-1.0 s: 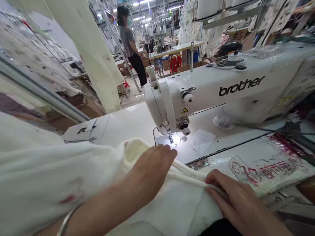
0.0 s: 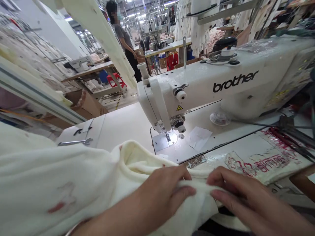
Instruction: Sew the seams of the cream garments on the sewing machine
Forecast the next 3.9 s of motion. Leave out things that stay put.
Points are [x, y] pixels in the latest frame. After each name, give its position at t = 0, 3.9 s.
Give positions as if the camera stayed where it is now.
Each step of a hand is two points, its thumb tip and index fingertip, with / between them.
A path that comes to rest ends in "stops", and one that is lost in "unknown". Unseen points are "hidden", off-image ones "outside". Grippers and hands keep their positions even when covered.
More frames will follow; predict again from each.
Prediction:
cream garment with red print: [103, 190] [99, 178]
left hand: [192, 192]/[189, 189] [161, 139]/[161, 139]
right hand: [212, 189]/[212, 196] [183, 149]/[175, 156]

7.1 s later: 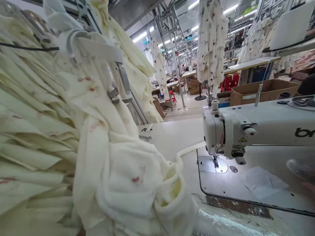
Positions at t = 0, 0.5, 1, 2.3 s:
cream garment with red print: [128, 177] [130, 166] [140, 155] [143, 163]

